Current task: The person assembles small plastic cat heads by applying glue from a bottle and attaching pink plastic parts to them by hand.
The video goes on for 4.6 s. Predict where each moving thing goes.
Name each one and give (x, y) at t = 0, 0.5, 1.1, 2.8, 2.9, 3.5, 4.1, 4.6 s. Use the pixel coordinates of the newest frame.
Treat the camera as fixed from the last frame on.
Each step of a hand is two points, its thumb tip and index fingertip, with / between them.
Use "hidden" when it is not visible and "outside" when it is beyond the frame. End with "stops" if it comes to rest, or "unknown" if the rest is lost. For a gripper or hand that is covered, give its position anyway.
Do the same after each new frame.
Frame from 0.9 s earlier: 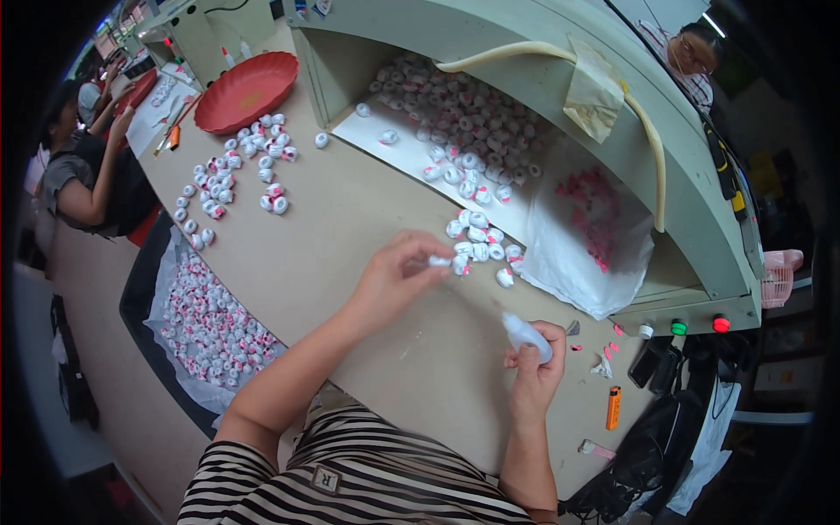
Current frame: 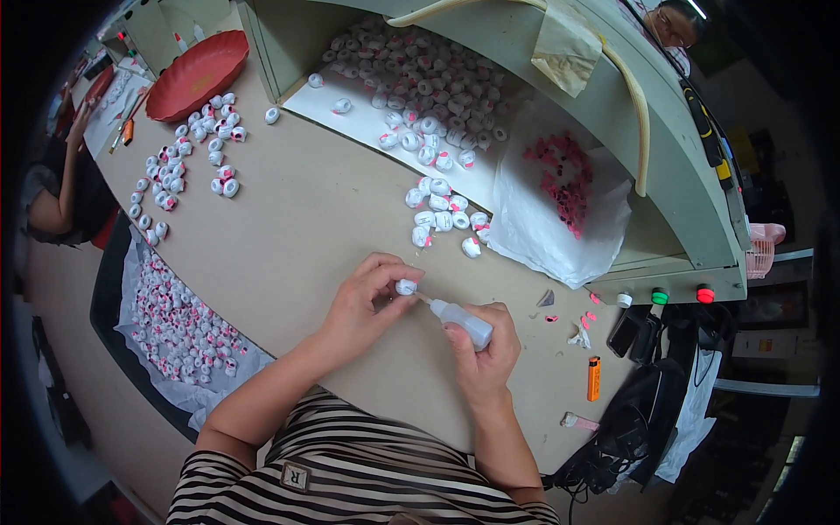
white plastic cat head: (407, 287) (408, 285) (409, 283) (418, 289) (419, 291) (417, 287) (418, 291) (425, 299)
translucent glue bottle: (463, 323) (469, 325) (475, 323) (495, 317) (498, 316) (478, 335) (489, 327) (478, 320)
right hand: (440, 327)/(468, 314) (447, 327)/(472, 316) (454, 323)/(478, 313) (464, 320)/(474, 322) (468, 318)/(477, 321) (464, 333)/(472, 319) (462, 328)/(470, 321) (443, 321)/(444, 313)

